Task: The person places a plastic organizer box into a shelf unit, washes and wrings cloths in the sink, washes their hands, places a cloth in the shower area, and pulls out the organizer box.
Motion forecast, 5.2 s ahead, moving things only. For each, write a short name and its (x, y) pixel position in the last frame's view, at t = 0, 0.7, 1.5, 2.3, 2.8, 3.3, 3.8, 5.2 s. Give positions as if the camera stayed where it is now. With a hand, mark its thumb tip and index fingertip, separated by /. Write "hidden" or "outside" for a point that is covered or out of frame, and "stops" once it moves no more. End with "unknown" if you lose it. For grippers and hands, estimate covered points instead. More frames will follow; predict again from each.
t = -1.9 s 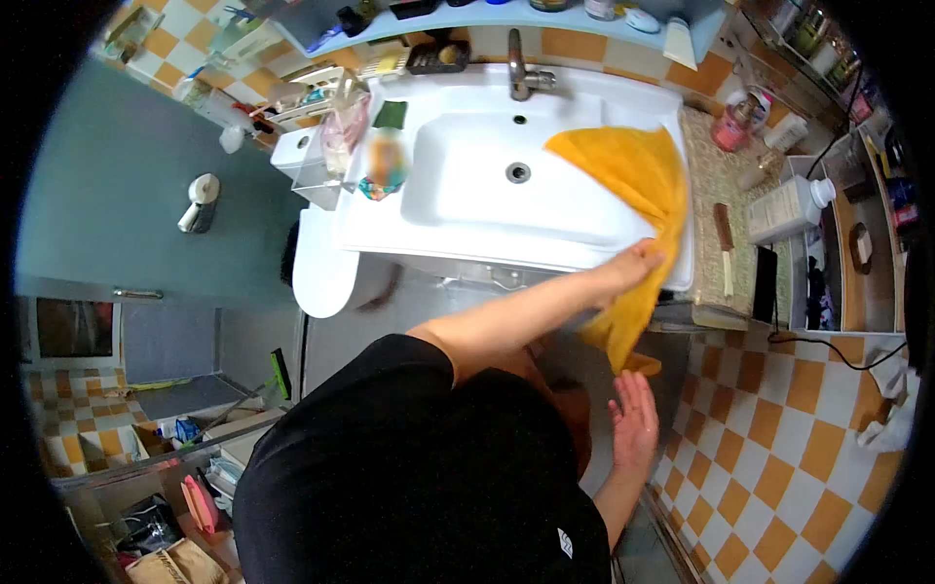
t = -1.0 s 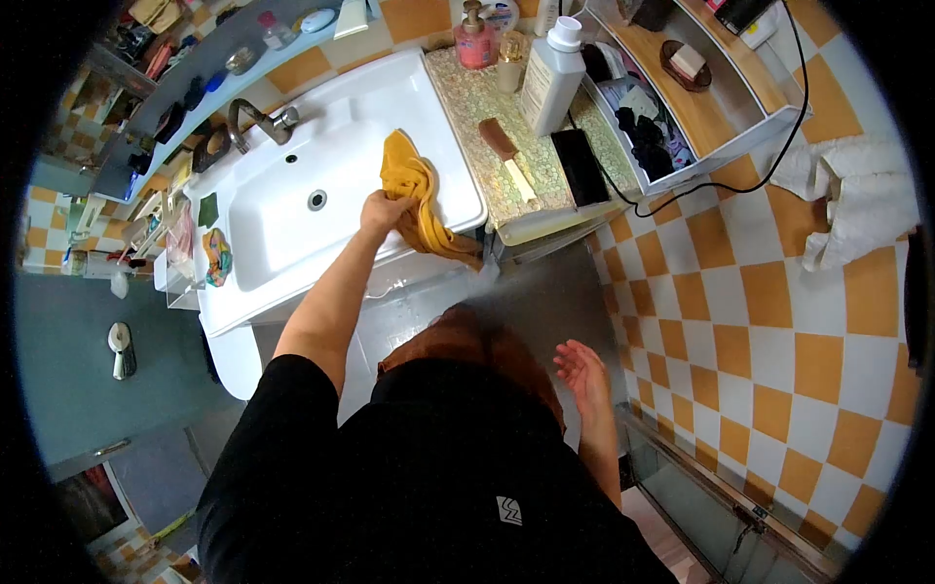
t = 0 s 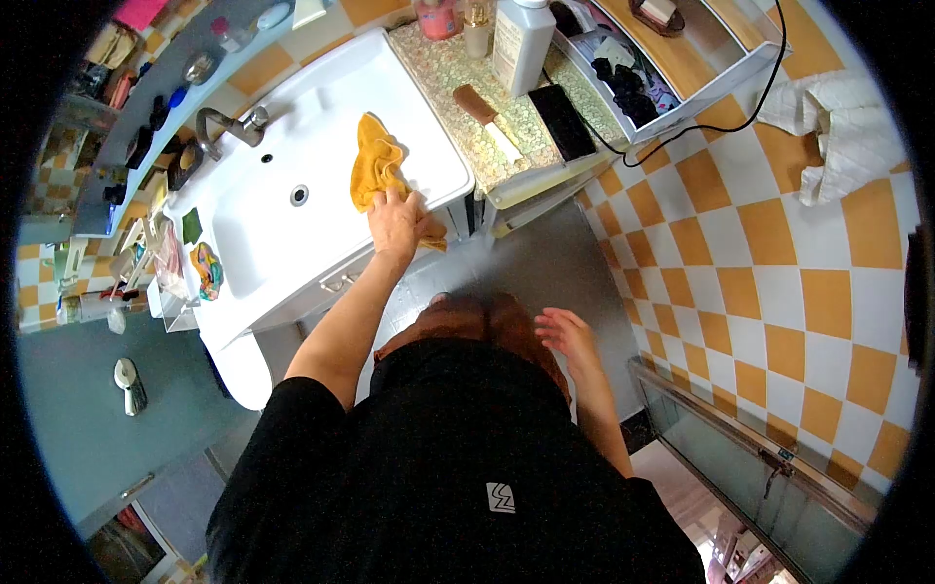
clear plastic organizer box: (171, 274) (171, 274) (171, 274) (174, 285) (174, 283) (182, 291) (190, 323) (357, 408)
left hand: (428, 218)/(414, 198) (351, 386)/(329, 384) (154, 349)/(157, 355) (168, 306)/(174, 304) (168, 308)/(173, 303) (180, 321)/(186, 318) (189, 355)/(193, 350) (365, 438)/(370, 438)
right hand: (558, 314)/(547, 312) (548, 326)/(552, 326) (463, 341)/(469, 349) (416, 370)/(429, 372) (453, 383)/(455, 383) (417, 401)/(420, 402) (413, 413)/(418, 417) (372, 447)/(369, 444)

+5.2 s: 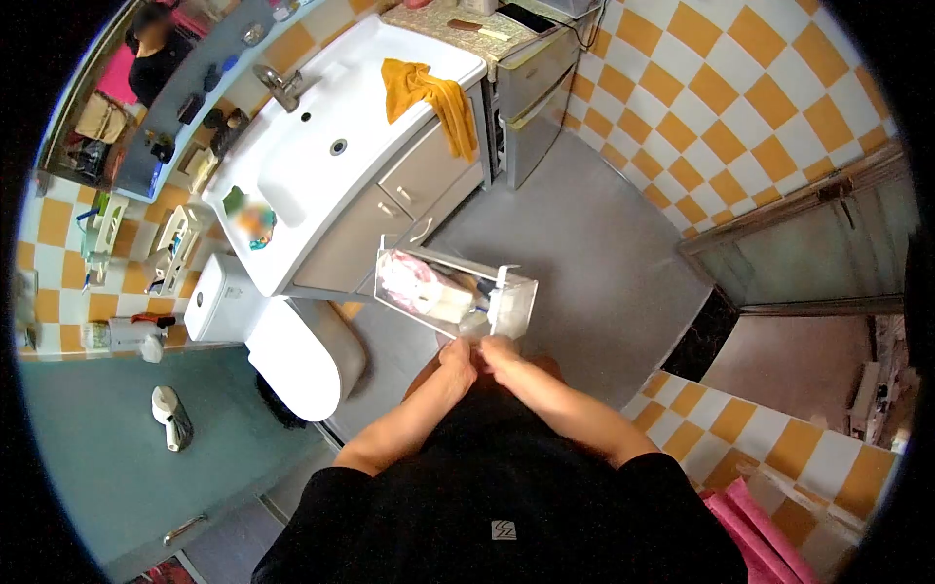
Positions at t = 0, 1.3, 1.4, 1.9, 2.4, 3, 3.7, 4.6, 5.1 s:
clear plastic organizer box: (453, 292) (588, 130) (586, 129) (573, 118) (569, 112) (570, 112) (563, 102) (565, 108) (563, 110)
left hand: (471, 337)/(475, 337) (539, 169)/(539, 174) (544, 172)/(542, 178) (565, 154)/(562, 163) (564, 146)/(559, 155) (565, 153)/(560, 163) (558, 133)/(552, 140) (554, 147)/(546, 154) (525, 152)/(516, 159)
right hand: (482, 342)/(476, 345) (652, 131)/(651, 143) (637, 126)/(639, 135) (605, 119)/(604, 122) (597, 113)/(597, 117) (598, 110)/(598, 115) (595, 108)/(595, 114) stops

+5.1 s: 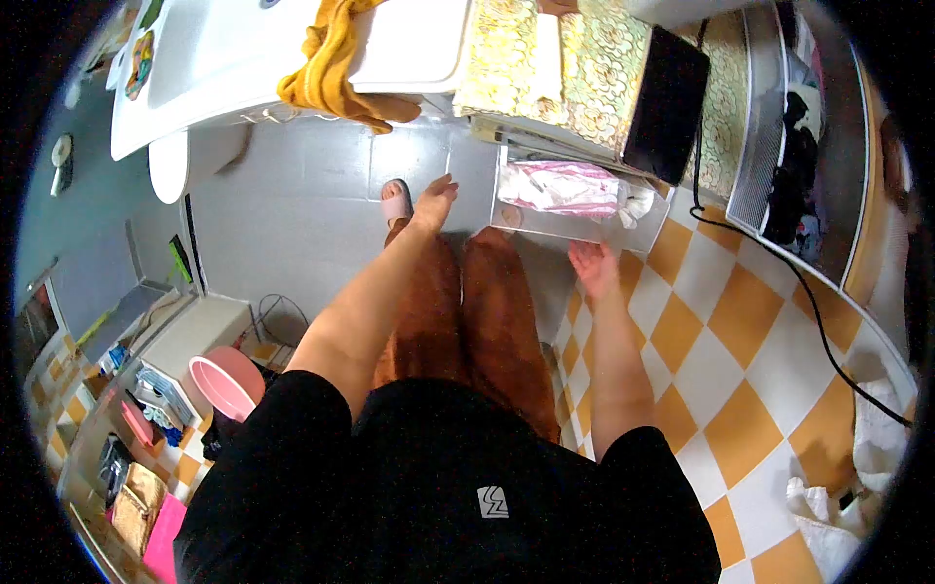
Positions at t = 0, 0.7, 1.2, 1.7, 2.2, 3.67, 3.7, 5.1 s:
gray mini fridge door: (562, 146) (564, 142) (559, 141) (554, 142) (546, 142) (586, 142) stops
left hand: (452, 192)/(448, 177) (464, 114)/(480, 118) (465, 150)/(469, 125) (475, 130)/(471, 119) (468, 146)/(462, 126) (305, 309)/(298, 300) (302, 311)/(296, 303) (262, 227)/(263, 206)
right hand: (599, 240)/(589, 236) (567, 228)/(563, 229) (568, 228)/(561, 228) (564, 226)/(560, 225) (567, 229)/(565, 222) (561, 317)/(560, 317) (562, 320)/(560, 322) (384, 383)/(387, 380)

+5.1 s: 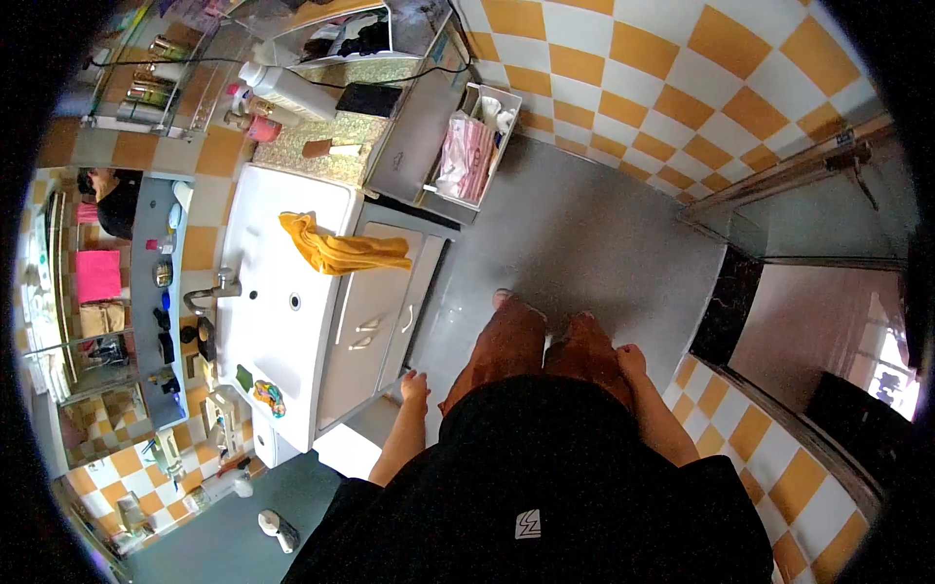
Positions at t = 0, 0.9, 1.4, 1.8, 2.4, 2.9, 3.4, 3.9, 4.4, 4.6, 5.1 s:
left hand: (425, 374)/(417, 370) (429, 230)/(433, 233) (433, 197)/(438, 199) (428, 192)/(433, 197) (426, 189)/(438, 191) (425, 185)/(436, 188) (426, 187)/(438, 192) (428, 183)/(436, 188) (446, 190)/(450, 196) (445, 190)/(448, 195) (438, 308)/(425, 298)
right hand: (616, 350)/(619, 349) (614, 392)/(617, 393) (598, 389)/(602, 392) (587, 393)/(592, 395) (483, 175)/(498, 170) (488, 176)/(495, 174) (483, 89)/(482, 76) (484, 95)/(479, 78) (568, 331)/(581, 328) (574, 378)/(580, 381) (633, 344)/(631, 349)

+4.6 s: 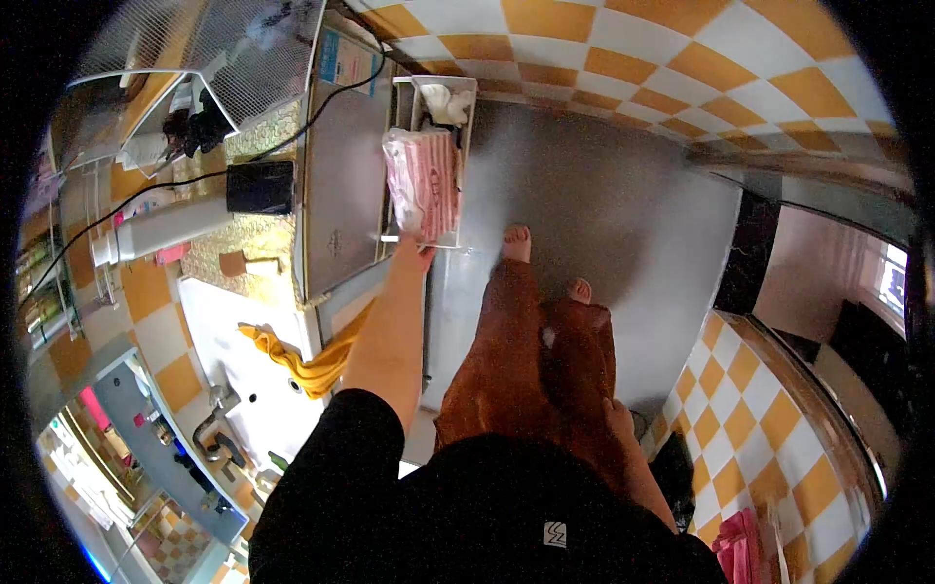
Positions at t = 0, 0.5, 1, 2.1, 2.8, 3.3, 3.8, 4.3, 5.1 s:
yellow cloth: (310, 365) (310, 365) (310, 365) (281, 372) (294, 494) (312, 484) (293, 482) (339, 435) (332, 441)
left hand: (408, 228)/(414, 229) (444, 382)/(426, 368) (449, 456)/(443, 453) (401, 508)/(401, 501) (267, 514)/(269, 497) (294, 512)/(299, 506) (301, 511)/(301, 507) (326, 473)/(318, 466) (338, 449)/(317, 445)
right hand: (603, 407)/(609, 403) (663, 375)/(661, 375) (661, 392)/(660, 393) (308, 419)/(308, 401) (298, 530)/(285, 524) (257, 515)/(268, 509) (287, 530)/(278, 520) (323, 450)/(322, 429) (303, 259)/(317, 241)

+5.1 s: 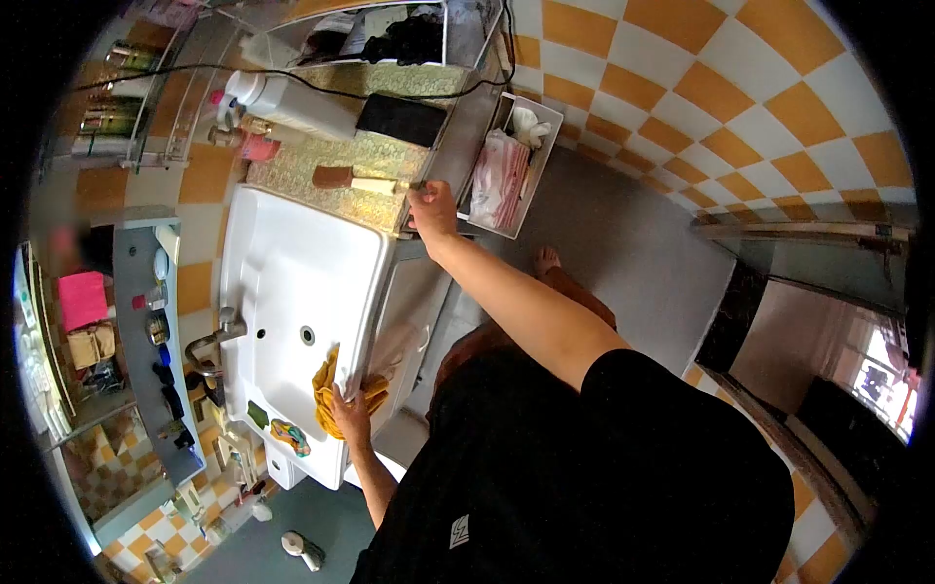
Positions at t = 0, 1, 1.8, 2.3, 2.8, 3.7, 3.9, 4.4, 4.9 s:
yellow cloth: (339, 394) (339, 401) (339, 401) (339, 401) (339, 401) (323, 427) (317, 425) (295, 404) (332, 351)
multicolored patterned cloth: (289, 437) (289, 437) (289, 437) (289, 437) (289, 437) (319, 470) (318, 478) (295, 468) (277, 421)
left hand: (357, 395)/(335, 386) (398, 462)/(405, 443) (443, 436)/(447, 437) (436, 467)/(422, 474) (343, 494)/(341, 489) (321, 481)/(316, 478) (317, 485)/(313, 485) (287, 481)/(290, 480) (273, 439)/(268, 435)
right hand: (410, 193)/(424, 185) (519, 234)/(521, 236) (567, 244)/(567, 249) (564, 270)/(566, 278) (336, 427)/(330, 419) (300, 456)/(300, 446) (316, 469)/(309, 460) (283, 428)/(274, 421) (306, 371)/(306, 357)

